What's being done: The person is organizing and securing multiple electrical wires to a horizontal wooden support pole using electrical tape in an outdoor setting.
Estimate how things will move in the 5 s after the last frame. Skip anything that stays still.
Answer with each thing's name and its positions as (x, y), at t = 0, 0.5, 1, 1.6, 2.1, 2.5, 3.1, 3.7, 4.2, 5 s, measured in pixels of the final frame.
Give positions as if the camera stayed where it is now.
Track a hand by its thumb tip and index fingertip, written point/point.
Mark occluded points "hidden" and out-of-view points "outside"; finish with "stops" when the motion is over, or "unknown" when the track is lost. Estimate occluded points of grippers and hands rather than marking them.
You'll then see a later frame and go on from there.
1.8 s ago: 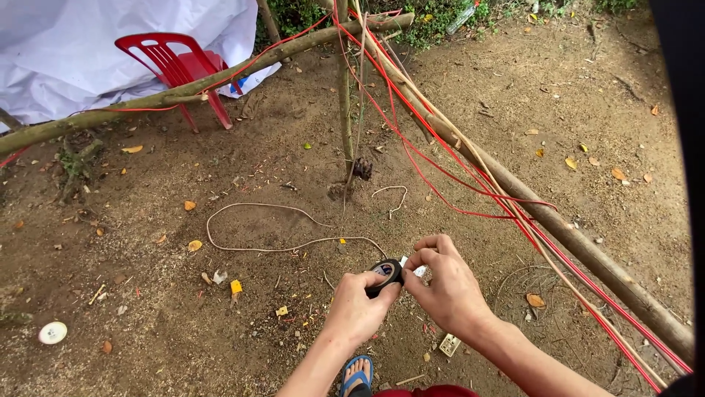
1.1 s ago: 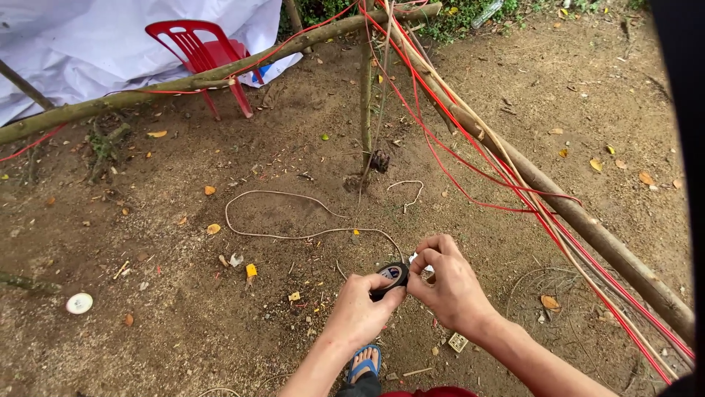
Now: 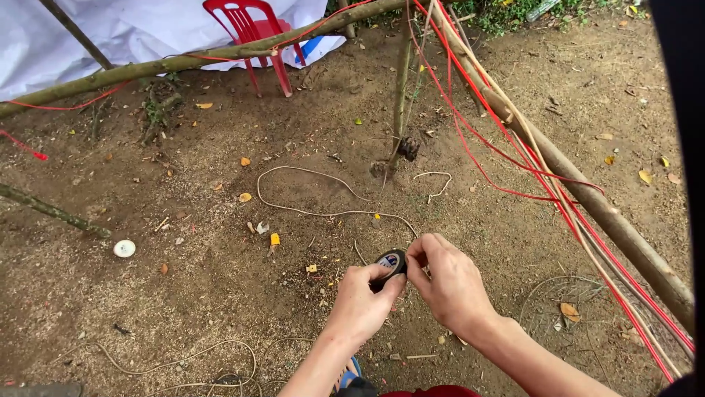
black electrical tape roll: (389, 266) (348, 245) (323, 244) (321, 233) (318, 238) (321, 240) (278, 269) (299, 284) (326, 298) (292, 308)
left hand: (404, 279)/(403, 285) (346, 257)/(352, 260) (324, 252)/(326, 261) (322, 245)/(327, 248) (313, 246)/(316, 252) (317, 236)/(310, 257) (260, 254)/(299, 260) (289, 288)/(300, 289) (344, 313)/(339, 321) (295, 326)/(305, 328)
right hand: (408, 264)/(414, 262) (377, 243)/(371, 248) (340, 248)/(341, 244) (344, 238)/(342, 241) (335, 232)/(337, 243) (339, 243)/(345, 250) (316, 254)/(321, 253) (340, 262)/(342, 257) (365, 295)/(369, 291) (376, 281)/(378, 276)

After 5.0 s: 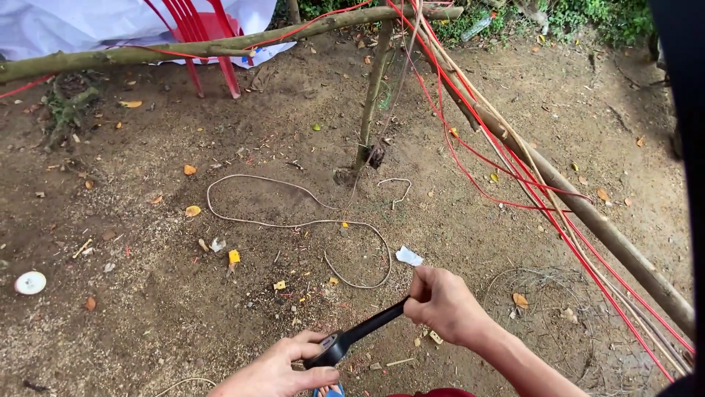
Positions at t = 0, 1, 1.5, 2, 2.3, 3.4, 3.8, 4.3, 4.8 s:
black electrical tape roll: (326, 352) (447, 372) outside outside outside outside outside outside (585, 360)
bundle of red and beige wires: (553, 212) (553, 212) (553, 212) (553, 212) (553, 212) (553, 212) (649, 302) (700, 320) outside
left hand: (338, 374)/(341, 371) (460, 341)/(463, 334) (526, 381)/(516, 369) (542, 388)/(538, 385) outside (591, 384)/(593, 388) (593, 384)/(596, 390) (603, 374)/(605, 379) (600, 322)/(594, 320)
right hand: (412, 310)/(418, 305) (469, 339)/(469, 330) (542, 358)/(523, 340) (552, 374)/(553, 356) outside/(602, 380) (606, 244)/(580, 269) (600, 254)/(574, 279) (653, 254)/(605, 285) (646, 271)/(625, 296)

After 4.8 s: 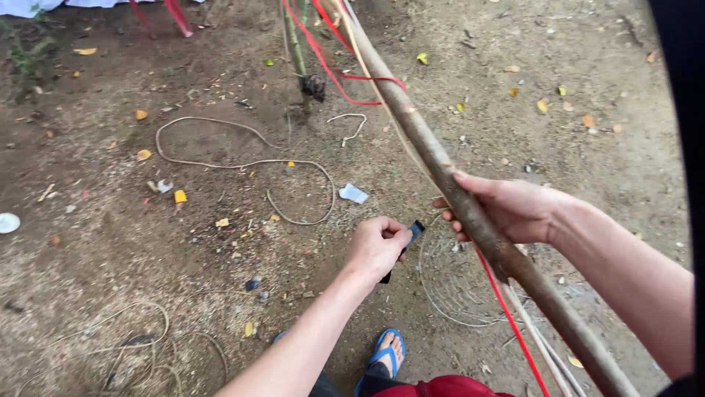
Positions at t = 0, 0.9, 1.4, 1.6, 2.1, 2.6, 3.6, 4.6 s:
black electrical tape roll: (387, 275) (421, 254) (432, 249) (427, 244) (420, 245) (416, 251) (437, 213) (451, 207)
bundle of red and beige wires: (457, 217) (465, 237) (462, 240) (464, 238) (469, 239) (478, 242) (473, 238) (470, 236)
left hand: (409, 235)/(408, 235) (440, 215)/(447, 215) (446, 217)/(448, 215) (448, 217)/(451, 213) (453, 229)/(454, 218) (436, 244)/(451, 224) (437, 223)/(440, 219) (457, 211)/(453, 191)
right hand: (453, 176)/(440, 207) (469, 206)/(459, 213) (462, 207)/(457, 211) (463, 204)/(462, 210) (474, 199)/(474, 202) (488, 191)/(487, 195) (505, 194)/(503, 195) (483, 206)/(482, 201)

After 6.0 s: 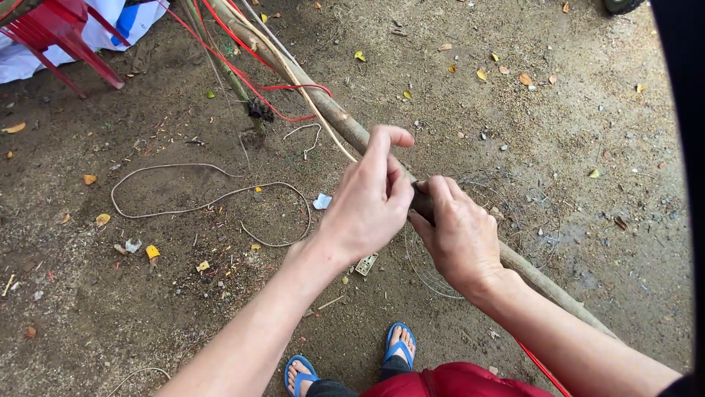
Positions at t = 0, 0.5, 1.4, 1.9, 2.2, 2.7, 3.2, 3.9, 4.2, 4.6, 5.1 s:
black electrical tape roll: hidden (407, 186) (443, 162) (437, 173) (433, 170) (433, 170) (433, 170) (433, 170) (433, 170) (439, 169) (443, 167)
bundle of red and beige wires: (416, 210) (411, 208) (394, 195) (394, 195) (394, 195) (394, 195) (394, 195) (394, 195) (394, 195) (396, 194) (405, 204)
left hand: (400, 177)/(410, 141) (419, 143)/(427, 106) (477, 126)/(463, 119) (474, 146)/(436, 135) (454, 141)/(427, 108) (243, 350)/(245, 335) unknown
right hand: (414, 224)/(424, 194) (413, 225)/(424, 200) (418, 234)/(426, 193) (418, 239)/(424, 190) (420, 227)/(420, 191) (426, 222)/(435, 184) (328, 307)/(335, 288) (510, 208)/(510, 201) (470, 156)/(483, 150) (450, 174)/(442, 170) (449, 167)/(438, 160)

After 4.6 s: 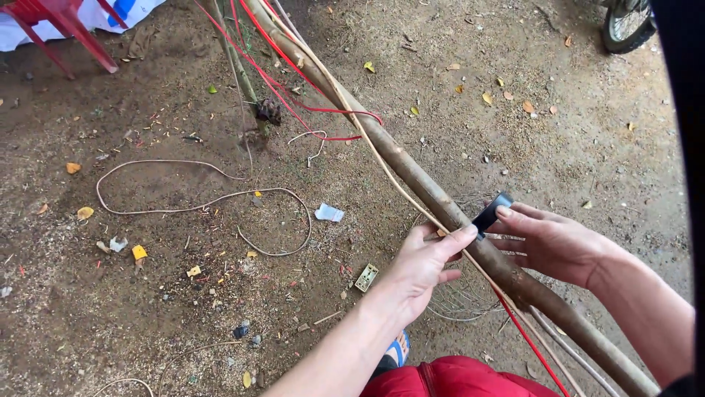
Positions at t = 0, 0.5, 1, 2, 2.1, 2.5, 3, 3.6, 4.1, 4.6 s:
black electrical tape roll: (492, 212) (496, 210) (494, 205) (491, 213) (491, 211) (526, 183) (495, 216) (481, 219) (473, 222) (476, 227)
bundle of red and beige wires: (451, 236) (453, 243) (454, 246) (451, 245) (450, 243) (456, 247) (457, 249) (453, 243) stops
left hand: (474, 231)/(452, 225) (481, 218)/(475, 222) (478, 229)/(471, 222) (487, 223)/(466, 222) (476, 215)/(466, 219) (470, 219)/(468, 225) (483, 227)/(472, 222) (492, 224)/(460, 221) (492, 221)/(463, 222) (486, 232)/(464, 234)
right hand: (502, 217)/(488, 209) (501, 210)/(484, 199) (497, 205)/(483, 201) (484, 211)/(485, 203) (485, 212)/(486, 199) (505, 207)/(528, 161) (487, 220)/(487, 204) (475, 226)/(475, 217) (473, 226)/(466, 225) (469, 213)/(471, 207)

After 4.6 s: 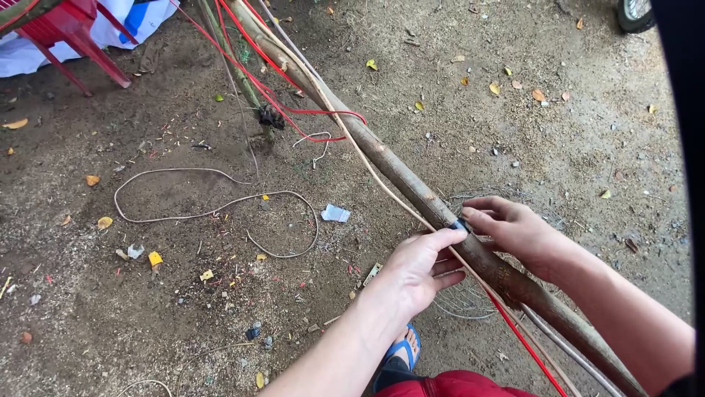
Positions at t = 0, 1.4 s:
black electrical tape roll: (464, 225) (444, 250)
bundle of red and beige wires: (444, 241) (428, 223)
left hand: (473, 231)/(454, 232) (340, 314)/(339, 301)
right hand: (454, 211)/(460, 204) (456, 242)/(468, 227)

